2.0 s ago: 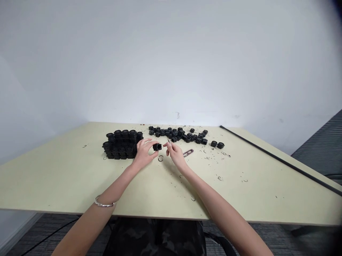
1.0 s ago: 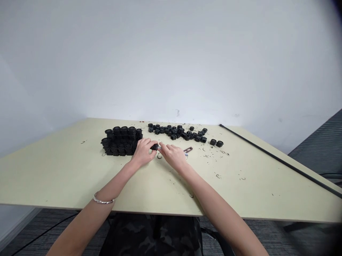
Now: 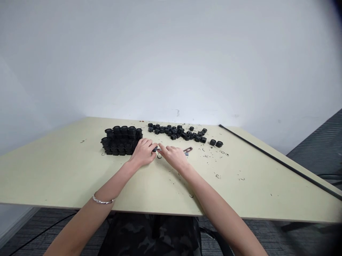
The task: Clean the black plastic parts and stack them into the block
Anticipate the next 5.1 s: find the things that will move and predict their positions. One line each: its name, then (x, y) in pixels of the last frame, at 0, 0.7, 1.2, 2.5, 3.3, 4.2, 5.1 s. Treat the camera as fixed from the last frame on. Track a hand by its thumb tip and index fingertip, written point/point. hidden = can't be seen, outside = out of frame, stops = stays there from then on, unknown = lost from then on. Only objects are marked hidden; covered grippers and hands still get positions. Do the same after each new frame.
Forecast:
black plastic cap: (155, 149) (156, 149) (156, 148) (156, 145) (156, 149) (155, 150) (138, 134)
left hand: (153, 151)/(157, 148) (153, 151)/(158, 148) (153, 149)/(158, 147) (153, 146)/(158, 142) (152, 149)/(158, 147) (153, 152)/(158, 148) (143, 135)/(140, 127)

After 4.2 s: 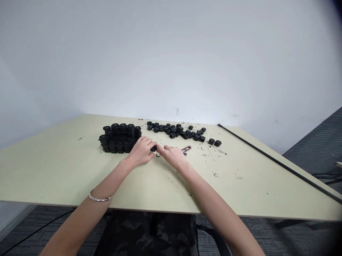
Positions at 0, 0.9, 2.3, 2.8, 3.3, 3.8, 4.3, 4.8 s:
black plastic cap: (153, 148) (137, 132) (113, 134) (114, 134) hidden hidden hidden hidden
small metal trimming knife: hidden (159, 146) (161, 149) (167, 141) hidden hidden hidden hidden
left hand: (152, 150)/(157, 147) (141, 133)/(138, 125) (114, 137)/(118, 131) (111, 138)/(118, 133) (111, 138)/(117, 132) (113, 137)/(120, 129) (122, 136)/(127, 128) (129, 135)/(133, 129)
right hand: (160, 152)/(158, 147) (160, 148)/(161, 145) (161, 149)/(164, 152) (173, 146)/(169, 144) (186, 141)/(182, 136) (198, 141)/(196, 137) (200, 139)/(198, 135) (198, 145)/(195, 141)

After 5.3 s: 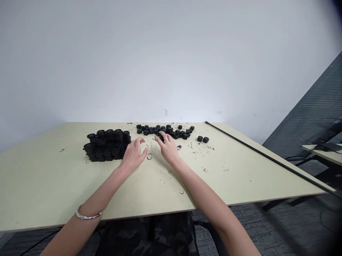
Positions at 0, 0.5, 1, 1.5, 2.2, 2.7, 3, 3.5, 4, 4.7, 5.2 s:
black plastic cap: (162, 138) (149, 145) (144, 147) (141, 146) (140, 147) (139, 149) (139, 148) (140, 151) (143, 149) (140, 149) (140, 149)
small metal trimming knife: hidden (148, 139) (151, 145) (149, 147) (145, 150) (148, 148) (147, 148) (149, 149) (151, 147) (147, 150) (147, 149)
left hand: (146, 149)/(145, 140) (151, 152)/(150, 141) (147, 151)/(144, 147) (140, 149)/(142, 142) (143, 151)/(141, 147) (143, 151)/(141, 147) (142, 150)/(139, 146) (144, 153)/(143, 150) (143, 152)/(148, 145) (138, 150)/(142, 147) (137, 151)/(142, 147)
right hand: (166, 144)/(156, 137) (152, 151)/(142, 142) (153, 148)/(149, 141) (156, 149)/(149, 143) (148, 151)/(151, 151) (150, 149)/(153, 148) (150, 150)/(153, 149) (150, 151)/(155, 152) (152, 148)/(156, 150) (148, 154)/(147, 150) (148, 152)/(148, 146)

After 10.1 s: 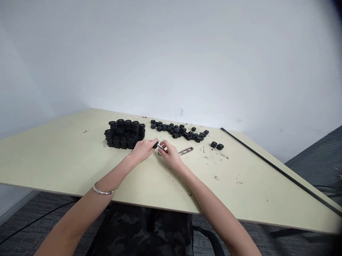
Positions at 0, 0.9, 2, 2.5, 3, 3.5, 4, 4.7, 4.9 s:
black plastic cap: (156, 145) (155, 146) (144, 131) (142, 130) (139, 127) (122, 125) (117, 126) stops
left hand: (152, 147)/(156, 144) (152, 149)/(156, 145) (148, 130)/(146, 130) (144, 130)/(145, 125) (144, 130)/(138, 124) (127, 125)/(124, 120) (122, 127)/(117, 123) stops
right hand: (159, 149)/(159, 147) (162, 150)/(159, 146) (161, 153)/(162, 153) stops

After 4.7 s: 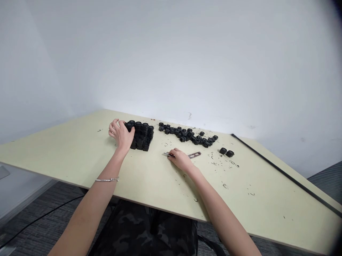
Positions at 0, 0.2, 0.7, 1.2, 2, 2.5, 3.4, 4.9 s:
small metal trimming knife: (168, 154) (168, 154) (167, 154) (175, 146) (173, 145) (208, 142) (212, 151) (175, 154)
black plastic cap: (223, 151) (223, 151) (223, 151) (223, 151) (223, 151) (223, 151) (216, 150) (171, 151)
left hand: (133, 128)/(127, 123) (133, 129)/(127, 123) (146, 131)/(144, 123) (154, 135)/(155, 129) (169, 148)/(170, 149) (169, 147)/(168, 148) (168, 148)/(168, 149) (168, 149)/(166, 151)
right hand: (169, 157)/(169, 155) (169, 157)/(168, 155) (170, 156)/(169, 155) (174, 150)/(173, 150) (170, 147)/(170, 148) (210, 143)/(206, 140) (215, 153)/(216, 150) (180, 153)/(172, 148)

